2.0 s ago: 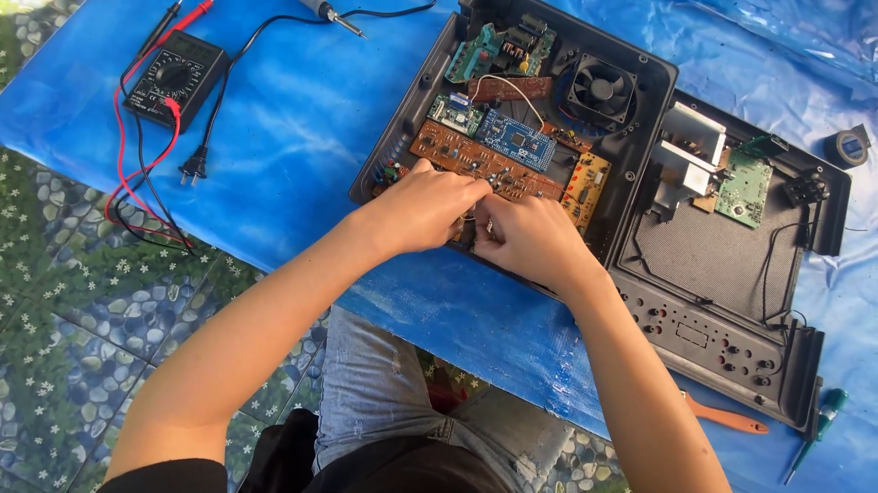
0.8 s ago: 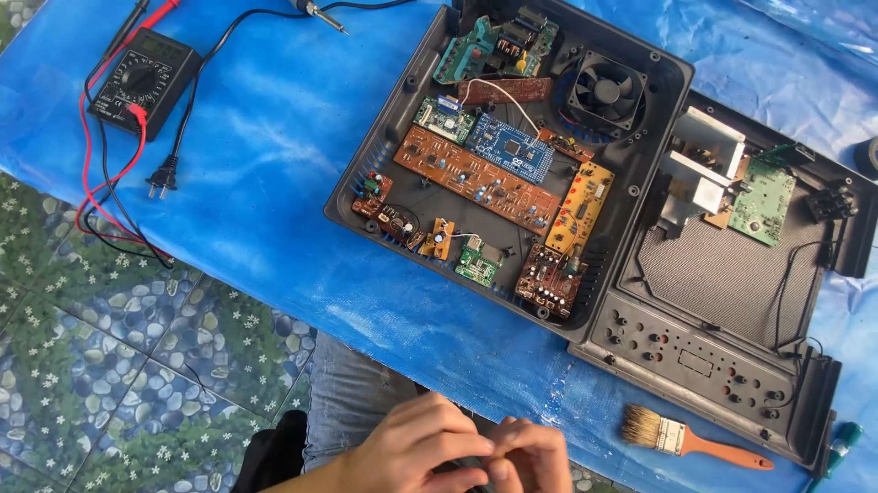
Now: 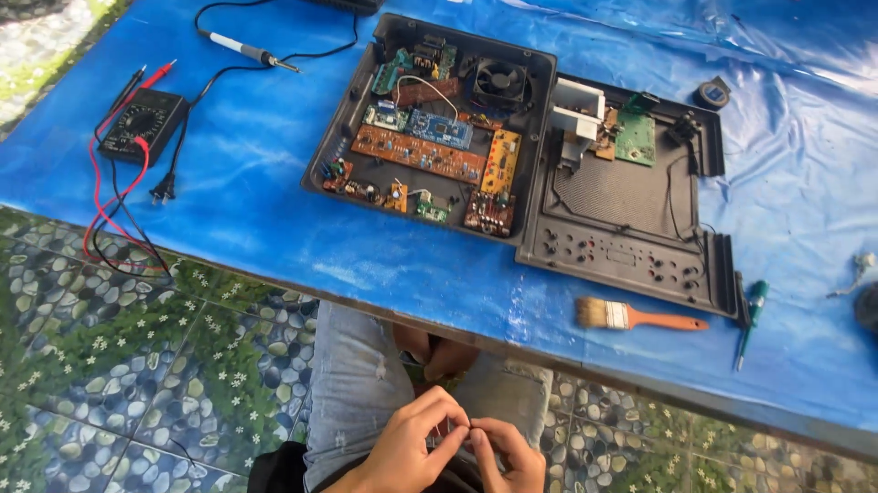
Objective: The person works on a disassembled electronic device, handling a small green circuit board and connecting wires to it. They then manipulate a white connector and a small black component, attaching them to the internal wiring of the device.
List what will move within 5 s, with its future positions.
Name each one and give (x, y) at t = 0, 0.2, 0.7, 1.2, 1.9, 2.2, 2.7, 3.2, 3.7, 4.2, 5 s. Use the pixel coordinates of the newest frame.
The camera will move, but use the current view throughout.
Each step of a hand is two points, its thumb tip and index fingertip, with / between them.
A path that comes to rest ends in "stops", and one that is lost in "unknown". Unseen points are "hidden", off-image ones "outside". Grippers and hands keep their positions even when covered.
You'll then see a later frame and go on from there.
short thin black wire: (469, 427) (461, 452) (456, 479) (455, 458) (455, 434) (454, 426) (444, 435) (476, 365) (514, 282) (559, 185) (559, 199)
left hand: (469, 424)/(467, 431) (459, 454)/(460, 466) (452, 490)/outside (418, 401)/(423, 397) (427, 361)/(399, 325) (444, 433)/(453, 422) (437, 437)/(440, 438) (444, 414)/(456, 420) (564, 168)/(553, 178) (551, 183)/(556, 180) (551, 194)/(556, 185)
right hand: (474, 431)/(470, 426) (467, 456)/(464, 457) (465, 478)/(462, 480) (470, 423)/(466, 425) (461, 415)/(457, 417) (465, 424)/(461, 425) (452, 437)/(450, 436) (471, 422)/(467, 424) (589, 177)/(586, 183) (565, 198)/(569, 198) (562, 206)/(567, 210)

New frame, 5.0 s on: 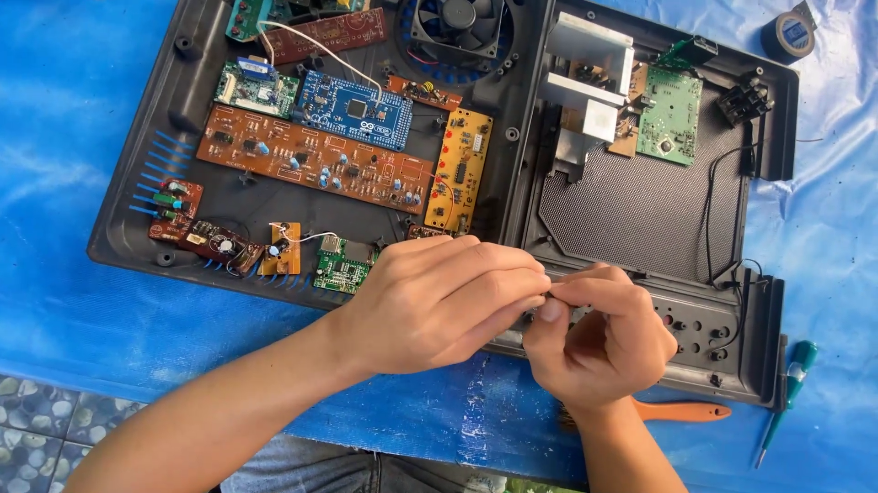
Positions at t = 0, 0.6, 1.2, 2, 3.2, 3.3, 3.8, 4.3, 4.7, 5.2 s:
left hand: (534, 299)/(544, 279) (518, 284)/(517, 296) (526, 299)/(518, 297) (523, 295)/(514, 303) (510, 305)/(505, 307) (509, 306)/(506, 306) (508, 303)/(504, 301) (509, 310)/(506, 302) (512, 329)/(496, 332) (513, 310)/(510, 310)
right hand: (553, 297)/(561, 292) (539, 299)/(546, 302) (536, 309)/(537, 301) (539, 308)/(538, 305) (527, 313)/(525, 313) (526, 318)/(522, 317) (527, 305)/(522, 310) (531, 313)/(521, 313) (531, 334)/(525, 331) (538, 319)/(529, 310)

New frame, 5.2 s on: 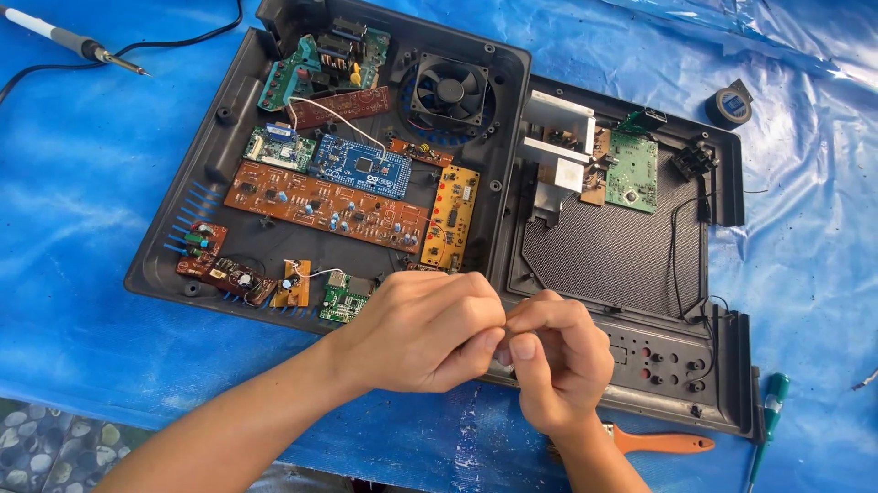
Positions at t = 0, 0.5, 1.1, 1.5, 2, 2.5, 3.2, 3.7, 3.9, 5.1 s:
short thin black wire: hidden (517, 314) (517, 309) (519, 274) (515, 272) (532, 271) (535, 273) (539, 267) (540, 269) (530, 270)
left hand: (498, 326)/(496, 328) (508, 318)/(509, 310) (492, 297)/(498, 303) (489, 277)/(490, 273) (492, 275)/(495, 276) (490, 272)/(493, 276) (487, 273)/(491, 282) (487, 272)/(494, 284) (494, 276)/(497, 282) (495, 278)/(498, 283)
right hand: (520, 337)/(513, 332) (526, 322)/(523, 315) (549, 307)/(540, 308) (551, 287)/(540, 281) (541, 322)/(526, 322) (574, 280)/(576, 281) (567, 257)/(564, 260) (580, 253)/(574, 254) (576, 254)/(577, 251) (556, 262)/(552, 257)

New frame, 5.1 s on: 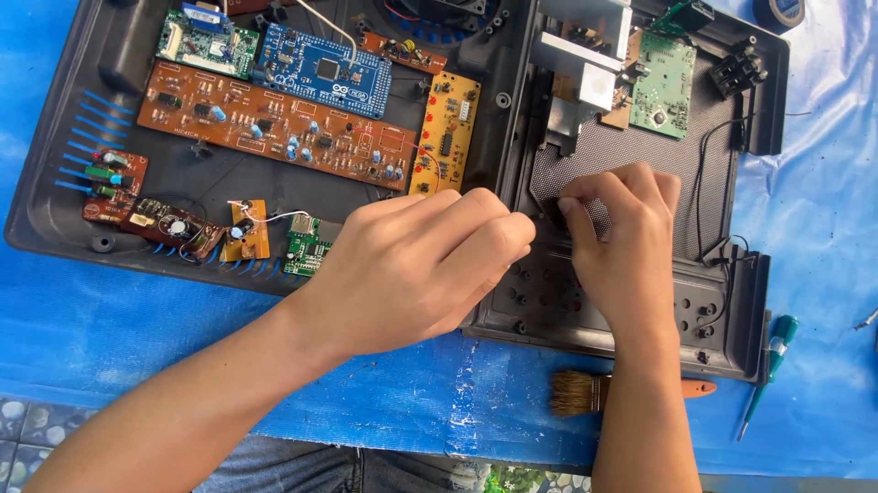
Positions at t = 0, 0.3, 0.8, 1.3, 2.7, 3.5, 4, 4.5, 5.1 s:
left hand: (508, 231)/(513, 238) (514, 238)/(514, 243) (519, 240)/(513, 244) (522, 247)/(513, 246) (532, 259)/(508, 250) (494, 236)/(528, 245) (504, 235)/(522, 244) (507, 229)/(523, 241) (495, 227)/(529, 234)
right hand: (568, 201)/(564, 195) (576, 189)/(578, 185) (582, 185)/(580, 185) (569, 201)/(570, 193) (554, 194)/(562, 186) (541, 218)/(548, 237) (539, 230)/(547, 228) (542, 236)/(540, 230) (529, 236)/(534, 237)

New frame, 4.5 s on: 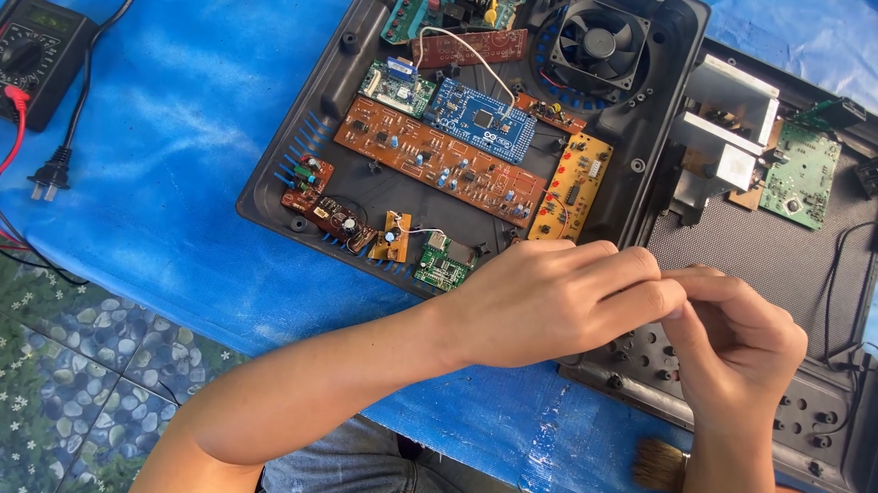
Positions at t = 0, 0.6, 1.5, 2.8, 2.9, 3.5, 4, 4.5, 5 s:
left hand: (638, 280)/(658, 294) (624, 277)/(664, 288) (628, 284)/(686, 291) (644, 298)/(702, 302) (643, 297)/(705, 303) (640, 293)/(705, 306) (636, 291)/(700, 307) (640, 292)/(703, 305) (638, 287)/(708, 303)
right hand: (663, 296)/(661, 290) (651, 293)/(655, 295) (650, 297)/(659, 303) (662, 308)/(680, 310) (664, 309)/(681, 308) (662, 305)/(677, 306) (666, 301)/(678, 307) (668, 301)/(684, 308) (666, 300)/(689, 297)

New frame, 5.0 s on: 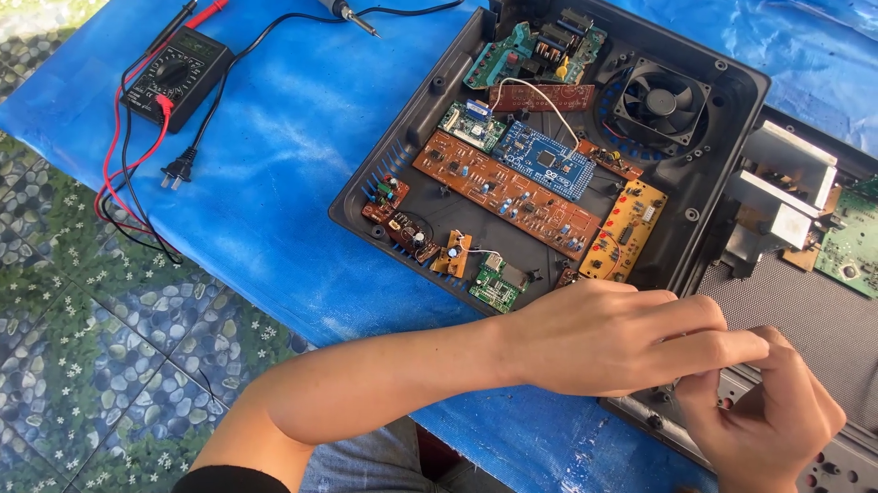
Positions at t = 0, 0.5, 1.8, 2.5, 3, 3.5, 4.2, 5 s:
left hand: (688, 326)/(759, 345) (695, 330)/(760, 342) (694, 347)/(762, 339) (690, 338)/(760, 333) (687, 344)/(761, 359) (680, 350)/(769, 359) (703, 364)/(777, 356) (704, 377)/(768, 368)
right hand: (714, 348)/(738, 347) (710, 346)/(733, 386) (709, 350)/(715, 358) (706, 350)/(711, 362) (710, 358)/(721, 369) (713, 361)/(716, 365) (724, 362)/(721, 365) (721, 371)/(717, 372)

